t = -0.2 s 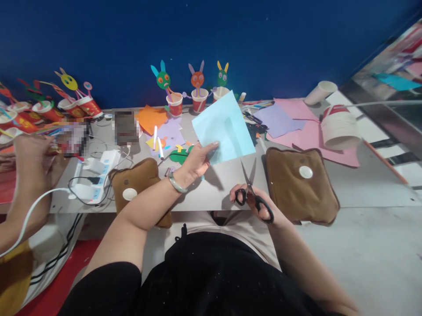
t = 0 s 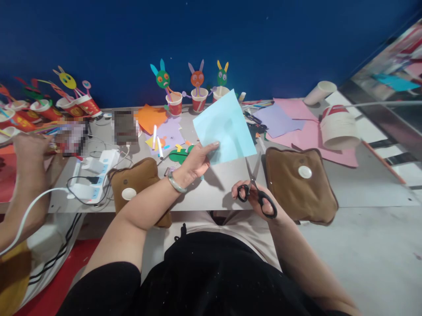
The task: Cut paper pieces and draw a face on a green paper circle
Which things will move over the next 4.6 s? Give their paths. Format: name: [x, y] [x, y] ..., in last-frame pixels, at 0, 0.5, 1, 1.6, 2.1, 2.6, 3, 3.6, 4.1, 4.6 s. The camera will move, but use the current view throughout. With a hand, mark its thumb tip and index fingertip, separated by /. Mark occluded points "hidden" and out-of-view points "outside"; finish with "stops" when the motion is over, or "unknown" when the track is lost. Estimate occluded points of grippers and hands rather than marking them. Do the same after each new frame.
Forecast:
light blue paper sheet: [225, 128] [227, 129] [227, 129] [235, 121] [232, 129] [217, 132] [216, 135] [217, 138] stops
black-handled scissors: [253, 183] [261, 178] [260, 177] [254, 175] [242, 177] [236, 180] [239, 181] stops
left hand: [222, 142]/[220, 138] [224, 143]/[220, 140] [225, 142]/[223, 135] [223, 139]/[218, 142] [227, 148]/[215, 139] [236, 156]/[224, 158] stops
right hand: [266, 207]/[244, 198] [277, 197]/[253, 197] [282, 199]/[252, 198] [256, 193]/[245, 189] [236, 189]/[238, 188] [231, 193]/[236, 192] [246, 195]/[236, 192] [250, 192]/[240, 197] stops

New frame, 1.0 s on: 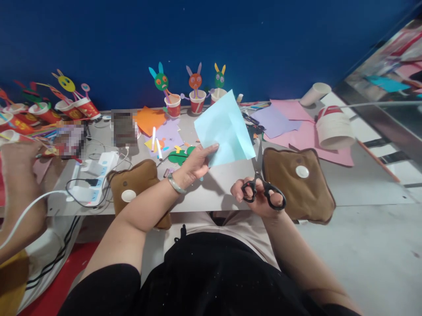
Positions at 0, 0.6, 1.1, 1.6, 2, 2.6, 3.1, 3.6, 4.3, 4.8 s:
light blue paper sheet: [225, 130] [232, 122] [230, 130] [215, 133] [214, 136] [215, 139] [216, 140] [217, 139] [218, 141] [215, 142]
black-handled scissors: [258, 177] [252, 175] [240, 177] [235, 180] stops
left hand: [223, 143]/[221, 136] [221, 140]/[217, 143] [225, 149]/[213, 140] [234, 156]/[222, 158] [233, 157]/[224, 157] [233, 157]/[223, 159] [233, 157]/[222, 159] [234, 159]/[223, 159] [236, 163]/[227, 162] [231, 149]/[222, 158]
right hand: [280, 198]/[251, 198] [255, 193]/[243, 189] [235, 190]/[237, 189] [230, 194]/[235, 193] [244, 195]/[234, 192] [248, 191]/[239, 198] [247, 191]/[240, 199] [247, 190]/[241, 199] [245, 188]/[240, 197] [243, 190]/[239, 199]

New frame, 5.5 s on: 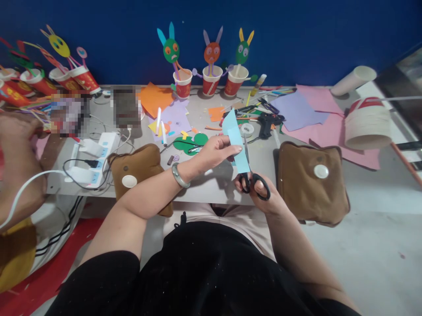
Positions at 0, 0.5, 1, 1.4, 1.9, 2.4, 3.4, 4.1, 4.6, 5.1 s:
light blue paper sheet: [235, 137] [236, 138] [237, 142] [238, 144] [235, 142] [236, 143] [241, 145] [242, 147] stops
black-handled scissors: [250, 172] [249, 171] [248, 170] [248, 168] [248, 167] [248, 166] [248, 166] [248, 165] stops
left hand: [251, 148]/[238, 153] [249, 144]/[237, 151] [245, 146]/[237, 154] [241, 145]/[239, 154] [246, 143]/[235, 154] [248, 144]/[236, 153] [247, 146]/[238, 154] stops
right hand: [257, 182]/[246, 188] [252, 182]/[247, 190] [253, 181]/[242, 186] [251, 180]/[241, 183] [250, 178]/[245, 185] [249, 174]/[244, 184] [248, 176]/[246, 184] [247, 175]/[248, 181] stops

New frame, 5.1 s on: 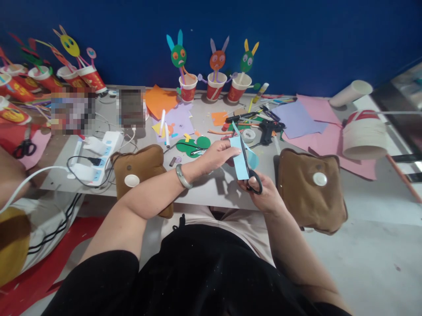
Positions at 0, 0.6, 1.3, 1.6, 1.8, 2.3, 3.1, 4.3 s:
black-handled scissors: [248, 167] [248, 166] [247, 167] [250, 167] [251, 167] [253, 168] [255, 170] [262, 174]
small light blue paper strip: hidden hidden [236, 160] [236, 160] [235, 160] [235, 161] [234, 162] [228, 168]
left hand: [247, 149]/[238, 157] [251, 147]/[236, 155] [248, 148]/[230, 156] [246, 149]/[230, 156] [242, 150]/[229, 155] [244, 150]/[228, 156] [241, 153]/[236, 159] [238, 162]/[246, 167]
right hand: [250, 177]/[249, 186] [251, 174]/[249, 186] [254, 175]/[248, 185] [259, 177]/[250, 185] [260, 178]/[252, 185] [261, 180]/[255, 187] [266, 180]/[258, 189] [278, 190]/[266, 191]

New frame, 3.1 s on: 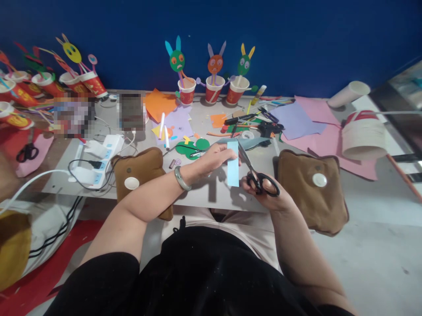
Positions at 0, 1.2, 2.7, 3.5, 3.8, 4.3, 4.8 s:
light blue paper sheet: [243, 144] [243, 144] [243, 144] [202, 135] [208, 130] [294, 99] [292, 112]
black-handled scissors: [253, 172] [261, 175] [243, 130] [228, 138] [229, 135] [340, 87] [283, 112]
small light blue paper strip: [233, 164] [227, 170] [232, 162] [230, 166] [229, 164] [232, 153] [226, 151]
left hand: [239, 155]/[234, 161] [236, 164]/[244, 169] [233, 157]/[226, 158] [232, 161]/[224, 161] [230, 159]/[222, 158] [233, 146]/[227, 144] [238, 141]/[227, 148]
right hand: [264, 182]/[257, 190] [276, 191]/[265, 193] [231, 150]/[245, 136] [223, 154]/[232, 140] [219, 150]/[231, 141] [320, 109]/[337, 96] [258, 127]/[276, 124]

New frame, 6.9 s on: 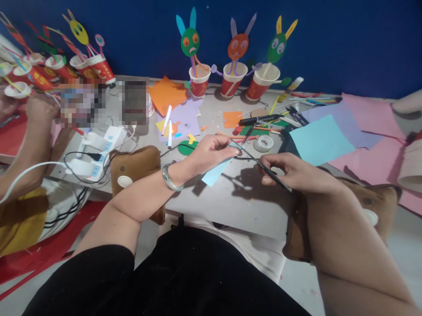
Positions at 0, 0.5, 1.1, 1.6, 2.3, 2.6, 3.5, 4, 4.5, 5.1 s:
black-handled scissors: [261, 165] [261, 164] [281, 173] [277, 178] hidden hidden hidden hidden hidden hidden
small light blue paper strip: [217, 170] [218, 169] [233, 161] [239, 168] [251, 160] [254, 165] [246, 168] [245, 171] stops
left hand: [247, 151]/[233, 158] [246, 149]/[235, 157] [239, 150]/[238, 144] [245, 160]/[243, 150] [258, 170]/[244, 162] [259, 177]/[244, 164] [256, 171]/[238, 151] [256, 173]/[242, 153] [258, 175]/[246, 164] [261, 175]/[241, 167]
right hand: [253, 184]/[273, 173] [252, 178]/[272, 172] [286, 181]/[299, 180] [279, 178]/[286, 174] [257, 163]/[253, 159] [249, 165]/[261, 165] [243, 176]/[246, 173] [242, 173]/[246, 179] [242, 175]/[246, 179] [243, 178]/[248, 180]

